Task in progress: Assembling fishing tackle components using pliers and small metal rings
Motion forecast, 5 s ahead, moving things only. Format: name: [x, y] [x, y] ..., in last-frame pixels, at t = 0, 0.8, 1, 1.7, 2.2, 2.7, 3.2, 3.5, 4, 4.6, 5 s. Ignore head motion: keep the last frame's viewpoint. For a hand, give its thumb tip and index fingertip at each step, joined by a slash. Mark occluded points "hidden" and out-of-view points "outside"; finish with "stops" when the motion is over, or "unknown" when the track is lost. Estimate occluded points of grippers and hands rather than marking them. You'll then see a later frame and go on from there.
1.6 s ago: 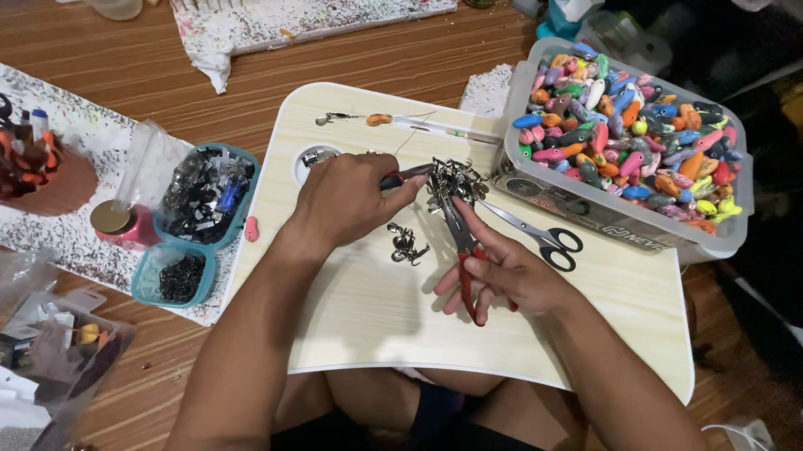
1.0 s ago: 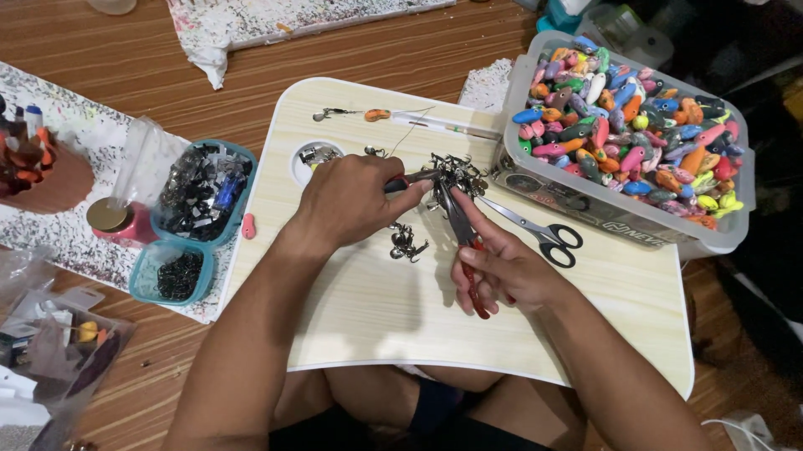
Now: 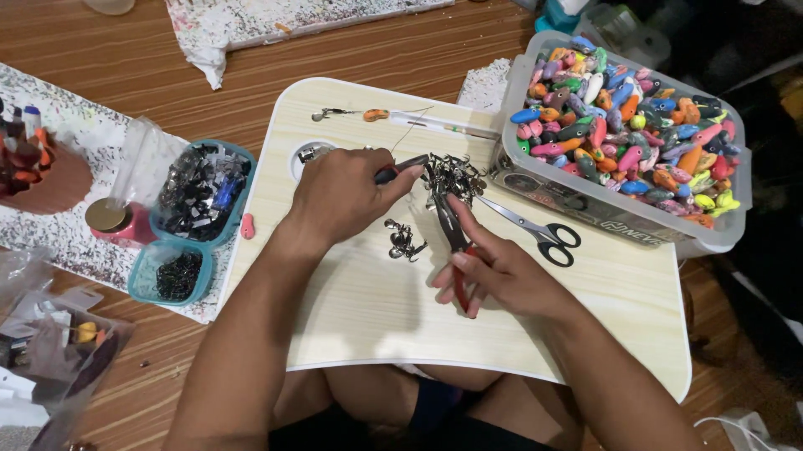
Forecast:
red-handled needle-nose pliers: [458, 246] [452, 233] [453, 231] [448, 234] [448, 237] [445, 236] [455, 230] [457, 228] [461, 227] [464, 223] [486, 215]
dark-handled flat-nose pliers: [386, 175] [394, 182] [395, 182] [394, 181] [370, 164] [354, 155] [340, 156] [341, 148] [389, 209] [391, 189] [420, 212]
fishing hook with spinner blade: [430, 179] [433, 187] [432, 188] [433, 186] [414, 171] [395, 159] [373, 163] [373, 167] hidden hidden hidden
fishing hook with spinner blade: hidden hidden hidden hidden hidden hidden hidden hidden hidden [399, 224] [450, 214]
left hand: [413, 174]/[388, 179] [422, 180]/[397, 193] [426, 178]/[399, 188] [425, 175]/[399, 188] [398, 161]/[371, 172] [381, 152]/[357, 166] [359, 154]/[333, 167] [353, 157]/[333, 156] [393, 228]/[381, 224] [400, 204]/[402, 207] [435, 228]/[444, 214]
right hand: [461, 260]/[454, 196] [456, 238]/[453, 184] [458, 234]/[455, 182] [449, 238]/[457, 181] [447, 246]/[452, 184] [445, 244]/[446, 184] [453, 231]/[458, 176] [452, 231]/[458, 175] [452, 236]/[460, 175] [453, 235]/[443, 202] [468, 223]/[461, 204]

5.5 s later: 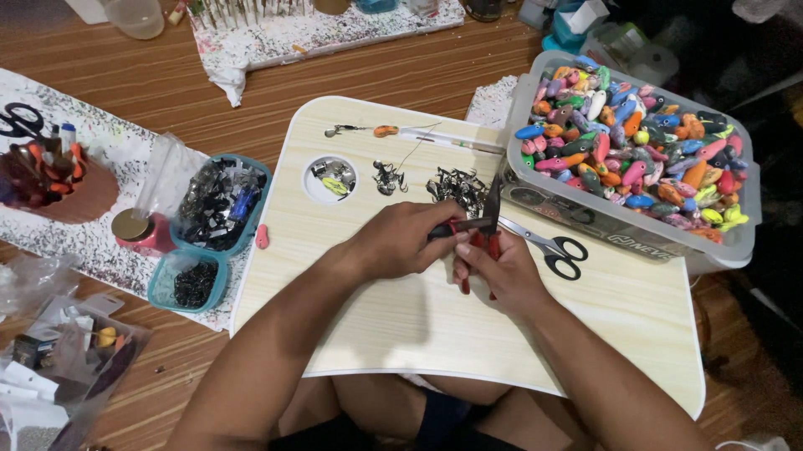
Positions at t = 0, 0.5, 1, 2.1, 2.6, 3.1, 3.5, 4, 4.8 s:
red-handled needle-nose pliers: [489, 232] [490, 227] [490, 226] [487, 226] [492, 224] [487, 221] [507, 224] [507, 231] [503, 229]
dark-handled flat-nose pliers: [443, 229] [437, 226] [425, 209] [422, 202] [423, 199] [418, 191] [413, 197] [420, 208] [420, 210]
fishing hook with spinner blade: [456, 225] [454, 224] [452, 223] [452, 221] [452, 220] [451, 212] [458, 209] [461, 212] [458, 215]
left hand: [454, 245]/[461, 229] [454, 248]/[460, 227] [447, 223]/[454, 214] [441, 213]/[450, 205] [441, 210]/[450, 196] [437, 202]/[443, 192] [435, 201]/[435, 205] [435, 214]/[435, 220] [437, 219]/[430, 218]
right hand: [462, 244]/[459, 238] [464, 241]/[462, 236] [460, 239]/[462, 231] [459, 240]/[459, 231] [465, 230]/[464, 224] [462, 224]/[463, 223] [479, 218]/[480, 224] stops

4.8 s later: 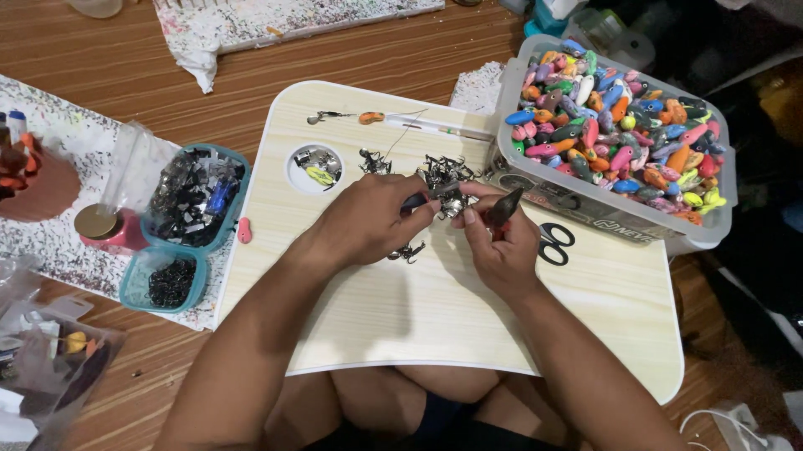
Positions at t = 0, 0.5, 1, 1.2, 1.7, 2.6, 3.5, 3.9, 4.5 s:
red-handled needle-nose pliers: [497, 218] [497, 207] [471, 248] [465, 249] [464, 246] stops
dark-handled flat-nose pliers: [415, 199] [402, 185] [391, 185] [392, 188] [398, 192] stops
fishing hook with spinner blade: [453, 204] [438, 187] [432, 191] stops
left hand: [433, 208]/[424, 208] [421, 188]/[399, 191] [412, 189]/[389, 192] [415, 192]/[390, 195] [423, 195]/[395, 197] stops
right hand: [471, 209]/[474, 211] [489, 215]/[481, 180] [477, 258]/[463, 200] [472, 258]/[458, 200] [471, 250]/[457, 198] [455, 266]/[453, 193] [459, 262]/[452, 195] [460, 265]/[454, 193] [461, 266]/[440, 196]

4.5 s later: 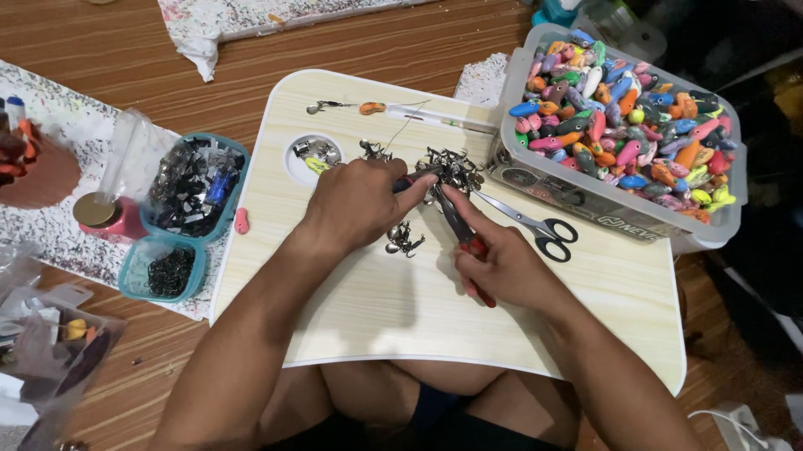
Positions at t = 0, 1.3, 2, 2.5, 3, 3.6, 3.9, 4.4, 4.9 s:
red-handled needle-nose pliers: [465, 237] [447, 240] [457, 235] [448, 244] [477, 229] [462, 244] [475, 224] [475, 218] [478, 215]
dark-handled flat-nose pliers: [401, 183] [395, 186] [399, 187] [387, 178] [374, 176] [369, 177] [338, 157] [378, 192] [398, 230]
fishing hook with spinner blade: [433, 189] [430, 192] [438, 190] [428, 180] [420, 182] [415, 188] [375, 165] hidden hidden
left hand: [426, 184]/[400, 189] [420, 184]/[397, 196] [429, 181]/[408, 198] [419, 170]/[395, 183] [403, 174]/[380, 180] [397, 177]/[378, 184] [361, 158]/[339, 169] [388, 208]/[385, 206] [397, 265]/[391, 252]
right hand: [460, 260]/[441, 190] [446, 246]/[452, 186] [460, 235]/[459, 181] [444, 262]/[456, 185] [471, 240]/[457, 201] [462, 261]/[459, 193] [471, 237]/[474, 175] [461, 236]/[458, 188] [456, 238]/[457, 201]

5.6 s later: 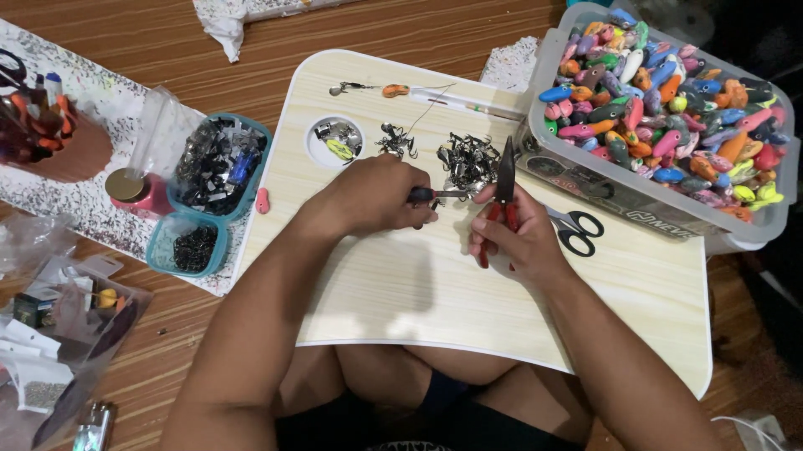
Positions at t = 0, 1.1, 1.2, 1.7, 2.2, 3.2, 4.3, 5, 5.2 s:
dark-handled flat-nose pliers: [422, 194] [427, 199] [430, 198] [438, 192] [410, 171] [429, 182] stops
small bunch of hooks and spinner blades: hidden hidden hidden hidden [430, 188] [457, 203] [460, 216] [465, 212] [457, 215]
left hand: [422, 213]/[413, 213] [424, 217]/[420, 206] [427, 217]/[424, 203] [440, 210]/[432, 191] [416, 190]/[414, 184] [453, 202]/[463, 182] stops
right hand: [477, 223]/[479, 200] [475, 225]/[477, 203] [474, 224]/[477, 202] [479, 222]/[479, 200] [481, 220]/[482, 197] [470, 224]/[480, 201] [459, 224]/[465, 210] [465, 223]/[474, 206] [459, 230]/[473, 205]

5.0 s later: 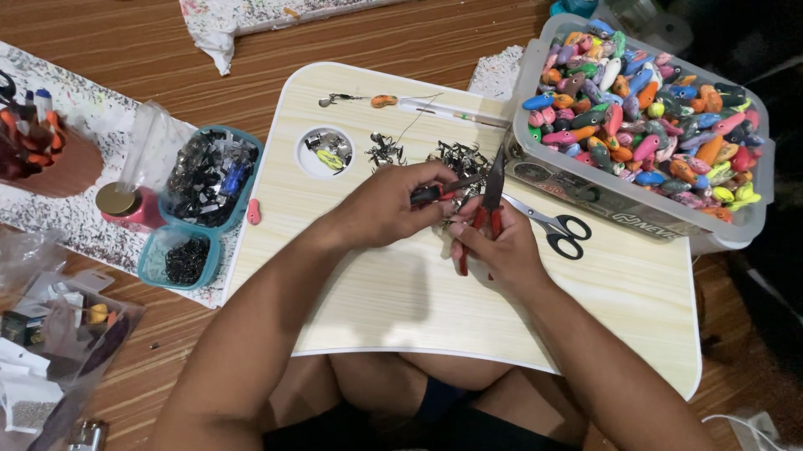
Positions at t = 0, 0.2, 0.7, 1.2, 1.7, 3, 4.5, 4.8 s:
red-handled needle-nose pliers: [489, 208] [484, 211] [500, 216] [497, 218] [496, 221] [503, 223] [508, 211] [478, 227]
dark-handled flat-nose pliers: [427, 195] [425, 190] [423, 189] [430, 198] [431, 199] [427, 180] [415, 185] [391, 170]
small bunch of hooks and spinner blades: [454, 219] [446, 222] [429, 236] stops
fishing hook with spinner blade: hidden hidden [454, 208] [461, 211] [461, 211] [461, 209] [460, 187] [434, 174]
left hand: [446, 209]/[458, 193] [444, 205]/[457, 188] [444, 205]/[454, 181] [451, 215]/[463, 191] [450, 213]/[462, 189] [454, 201]/[456, 179] [435, 190]/[413, 195] [415, 169]/[391, 177]
right hand: [455, 229]/[464, 213] [450, 237]/[463, 212] [465, 230]/[478, 208] [466, 225]/[473, 212] [471, 226]/[471, 212] [466, 226]/[472, 214] [479, 225]/[486, 201] [474, 239]/[474, 178]

